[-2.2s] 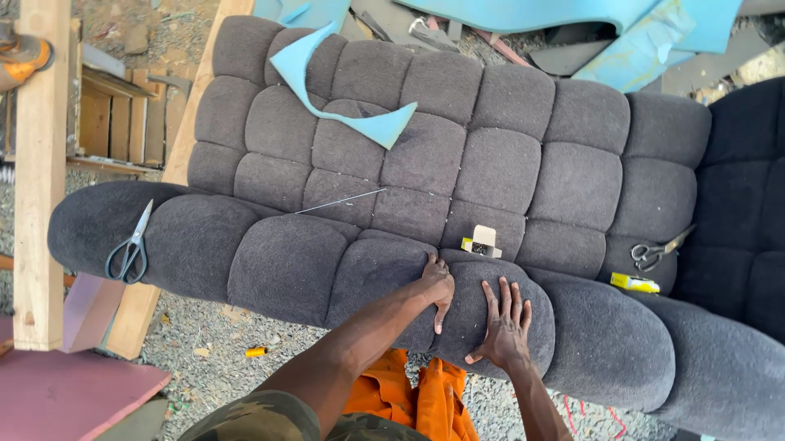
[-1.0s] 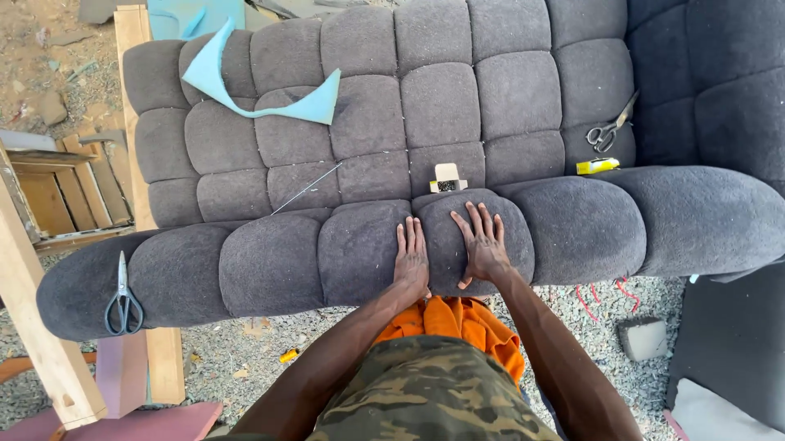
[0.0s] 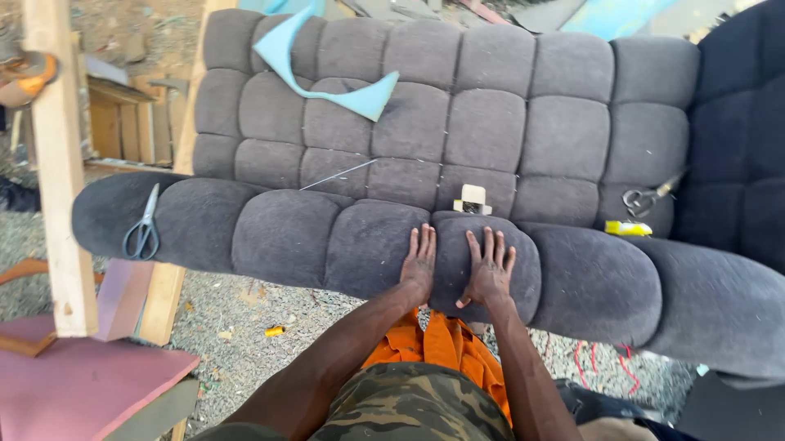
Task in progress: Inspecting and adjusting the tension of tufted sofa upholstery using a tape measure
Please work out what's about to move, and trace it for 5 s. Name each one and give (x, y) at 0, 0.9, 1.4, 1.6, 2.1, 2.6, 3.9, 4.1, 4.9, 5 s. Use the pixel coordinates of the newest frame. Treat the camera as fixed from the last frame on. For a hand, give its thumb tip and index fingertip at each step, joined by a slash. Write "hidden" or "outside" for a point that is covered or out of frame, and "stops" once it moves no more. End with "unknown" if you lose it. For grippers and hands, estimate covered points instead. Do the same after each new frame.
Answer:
left hand: (425, 273)/(435, 240) (423, 280)/(433, 240) (424, 274)/(433, 242) (427, 272)/(434, 242) (430, 286)/(439, 239) (429, 281)/(437, 240) (424, 273)/(433, 249) (426, 272)/(431, 239) (430, 301)/(432, 239) (431, 299)/(432, 238)

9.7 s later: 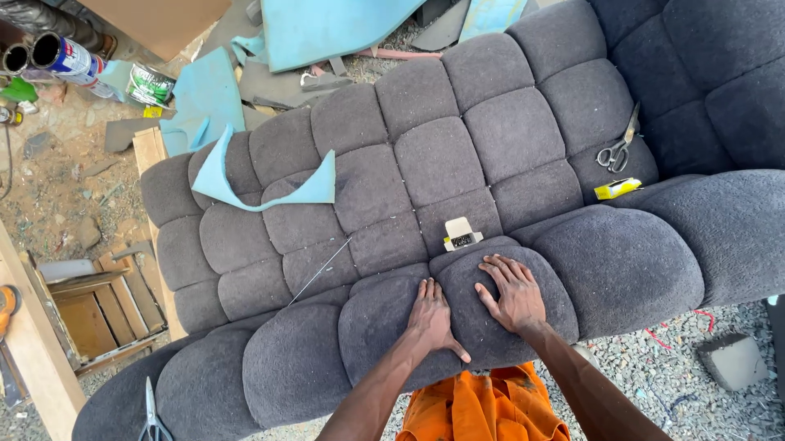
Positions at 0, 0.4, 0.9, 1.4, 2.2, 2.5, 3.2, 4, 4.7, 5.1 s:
left hand: (470, 365)/(442, 290) (471, 366)/(439, 295) (471, 367)/(440, 294) (471, 367)/(440, 294) (472, 368)/(440, 297) (473, 367)/(441, 295) (459, 336)/(436, 299) (453, 317)/(442, 288) (464, 352)/(436, 302) (464, 345)/(437, 288)

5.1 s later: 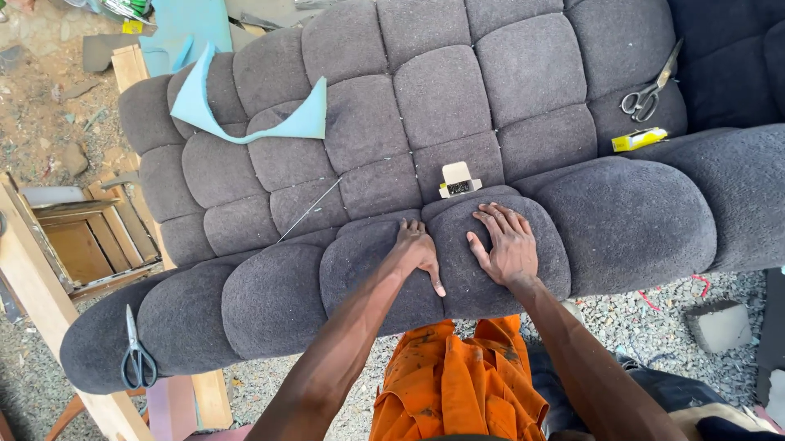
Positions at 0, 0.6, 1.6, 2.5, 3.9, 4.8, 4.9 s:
left hand: (444, 295)/(424, 236) (441, 321)/(425, 242) (441, 274)/(432, 241) (432, 301)/(420, 240) (435, 298)/(425, 248) (450, 324)/(427, 247) (448, 322)/(427, 248)
right hand: (468, 234)/(475, 215) (488, 152)/(500, 139) (436, 205)/(452, 167) unknown

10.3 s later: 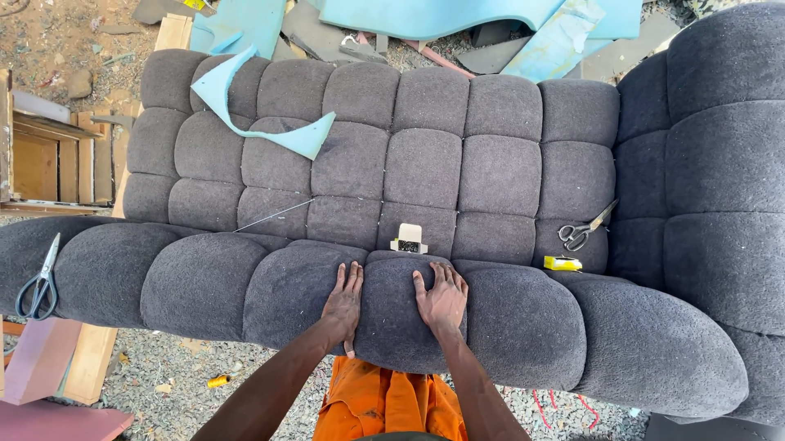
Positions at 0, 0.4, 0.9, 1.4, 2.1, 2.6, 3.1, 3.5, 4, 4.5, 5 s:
left hand: (344, 350)/(358, 282) (345, 354)/(358, 283) (343, 351)/(357, 282) (343, 350)/(358, 282) (345, 345)/(356, 286) (350, 331)/(362, 285) (347, 336)/(361, 283) (347, 337)/(360, 283) (353, 323)/(361, 283) (355, 321)/(360, 285) (347, 344)/(361, 282)
right hand: (415, 274)/(431, 267) (415, 274)/(431, 267) (415, 275)/(431, 267) (416, 274)/(431, 267) (417, 275)/(431, 268) (420, 277)/(434, 268) (418, 276)/(434, 268) (417, 275)/(433, 268) (418, 276)/(433, 268) (421, 262)/(437, 248) (414, 267)/(425, 249)

